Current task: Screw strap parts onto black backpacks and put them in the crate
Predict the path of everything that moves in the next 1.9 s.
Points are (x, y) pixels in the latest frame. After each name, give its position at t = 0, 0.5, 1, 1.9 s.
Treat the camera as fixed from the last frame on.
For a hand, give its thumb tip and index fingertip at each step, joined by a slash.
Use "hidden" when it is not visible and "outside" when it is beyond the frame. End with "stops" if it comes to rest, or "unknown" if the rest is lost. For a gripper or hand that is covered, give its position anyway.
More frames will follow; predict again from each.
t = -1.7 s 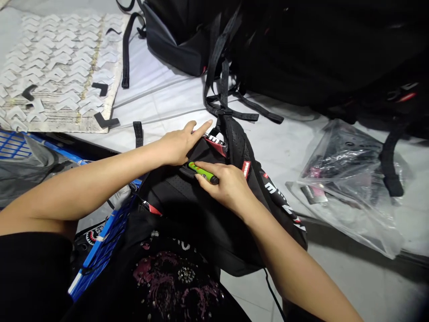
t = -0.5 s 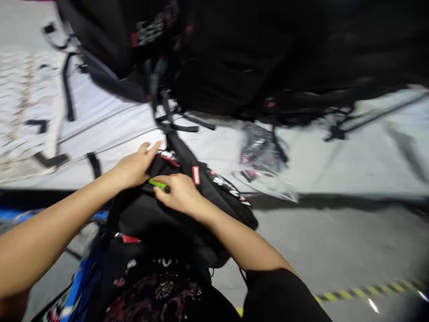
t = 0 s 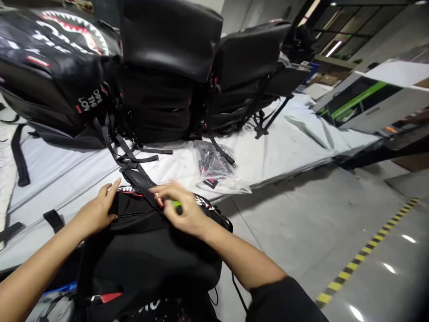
black shark-print backpack: (154, 246) (164, 247) (158, 245) (157, 256)
green electric screwdriver: (174, 206) (211, 182) (227, 183) (160, 203)
small black tag: (211, 182) (206, 184) (215, 183) (134, 207)
left hand: (115, 212)/(119, 179) (114, 215)/(119, 180) (116, 213)/(118, 180) (118, 236)/(101, 221)
right hand: (166, 204)/(156, 202) (208, 183)/(210, 182) (221, 182)/(217, 182) (152, 207)/(145, 209)

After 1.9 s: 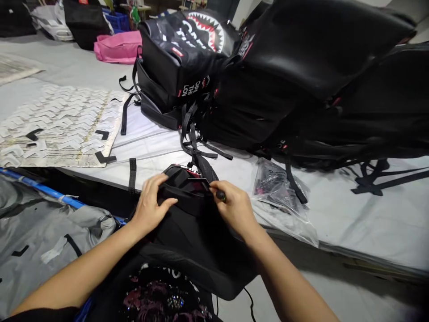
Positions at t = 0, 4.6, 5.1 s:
black shark-print backpack: (201, 233) hidden (196, 25)
green electric screwdriver: (220, 194) (191, 214) (184, 228)
right hand: (211, 193)/(204, 191) (183, 219)/(180, 208) (182, 232)/(177, 221)

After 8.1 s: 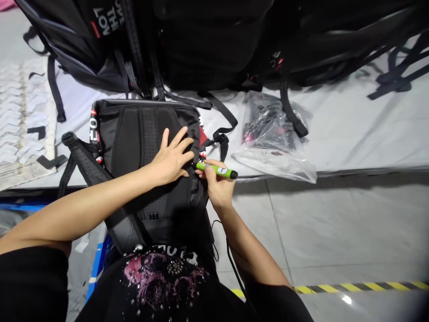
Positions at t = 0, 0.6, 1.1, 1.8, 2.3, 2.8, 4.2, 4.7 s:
black shark-print backpack: (149, 174) (147, 168) (148, 167) (166, 172) (168, 161) (167, 167) (182, 216) (189, 211)
green electric screwdriver: (217, 170) (213, 170) (212, 168) (212, 167) (207, 168) (205, 176) (166, 206) (189, 192)
left hand: (186, 171)/(189, 159) (189, 176)/(185, 165) (189, 175)/(185, 164) (185, 172)/(189, 163) (182, 172)/(190, 159) (179, 164)/(190, 154) (149, 174)/(141, 145) (168, 180)/(169, 136)
right hand: (205, 165)/(205, 163) (196, 164)/(199, 168) (196, 163)/(200, 167) (193, 163)/(201, 166) (192, 166)/(200, 170) (187, 174)/(197, 156) (159, 196)/(150, 193) (178, 191)/(177, 175)

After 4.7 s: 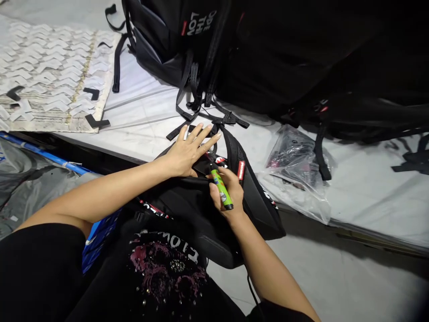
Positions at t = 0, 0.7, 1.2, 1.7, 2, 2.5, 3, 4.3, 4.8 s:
black shark-print backpack: (211, 206) (207, 202) (203, 203) (203, 199) (203, 199) (202, 199) (206, 199) (210, 202) (212, 205)
green electric screwdriver: (221, 188) (222, 180) (216, 177) (214, 177) (208, 175) (214, 179) (213, 177) (204, 174) (202, 177)
left hand: (197, 173)/(218, 134) (199, 167)/(221, 135) (201, 164)/(219, 135) (204, 163)/(214, 135) (203, 163)/(214, 136) (197, 167)/(218, 134) (202, 166)/(218, 135) (194, 161)/(215, 137) (179, 167)/(202, 134)
right hand: (209, 184)/(215, 170) (214, 179)/(212, 171) (211, 179)/(205, 172) (206, 176)/(201, 170) (205, 176)/(200, 171) (209, 179)/(205, 172) (206, 178)/(201, 170) (201, 175)/(198, 171) (196, 176)/(193, 170)

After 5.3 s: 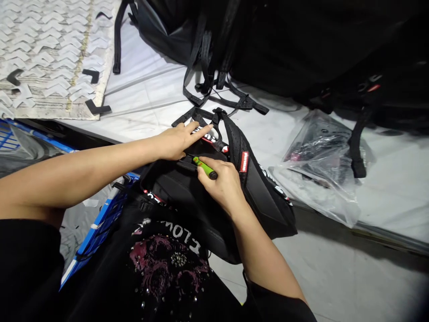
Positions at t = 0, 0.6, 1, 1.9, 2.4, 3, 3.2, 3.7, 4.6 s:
black shark-print backpack: (218, 201) (218, 200) (219, 197) (212, 194) (210, 195) (209, 197) (206, 191) (203, 190) (211, 194)
green electric screwdriver: (205, 167) (202, 166) (204, 166) (196, 164) (194, 162) (200, 166) (193, 162) (265, 179) hidden
left hand: (181, 153)/(212, 125) (179, 153)/(209, 121) (177, 151)/(202, 115) (179, 150)/(202, 115) (179, 151)/(201, 118) (177, 152)/(201, 119) (177, 150)/(200, 119) (180, 149)/(198, 119) (184, 150)/(194, 121)
right hand: (199, 167)/(195, 158) (197, 166)/(193, 157) (199, 166)/(194, 157) (191, 164)/(189, 158) (189, 163)/(187, 156) (193, 163)/(190, 156) (190, 163)/(186, 156) (262, 173)/(249, 162) (324, 176)/(352, 162)

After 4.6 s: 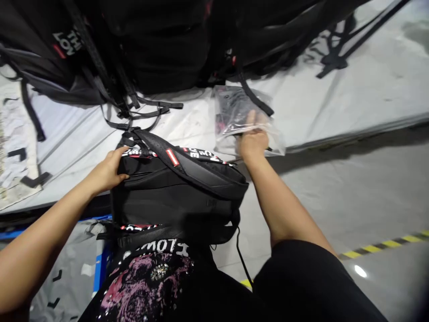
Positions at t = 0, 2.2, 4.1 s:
black shark-print backpack: (176, 197) (172, 212) (126, 210)
left hand: (130, 175)/(128, 148) (96, 157)/(102, 152) outside
right hand: (244, 135)/(252, 116) (242, 144)/(240, 140) unknown

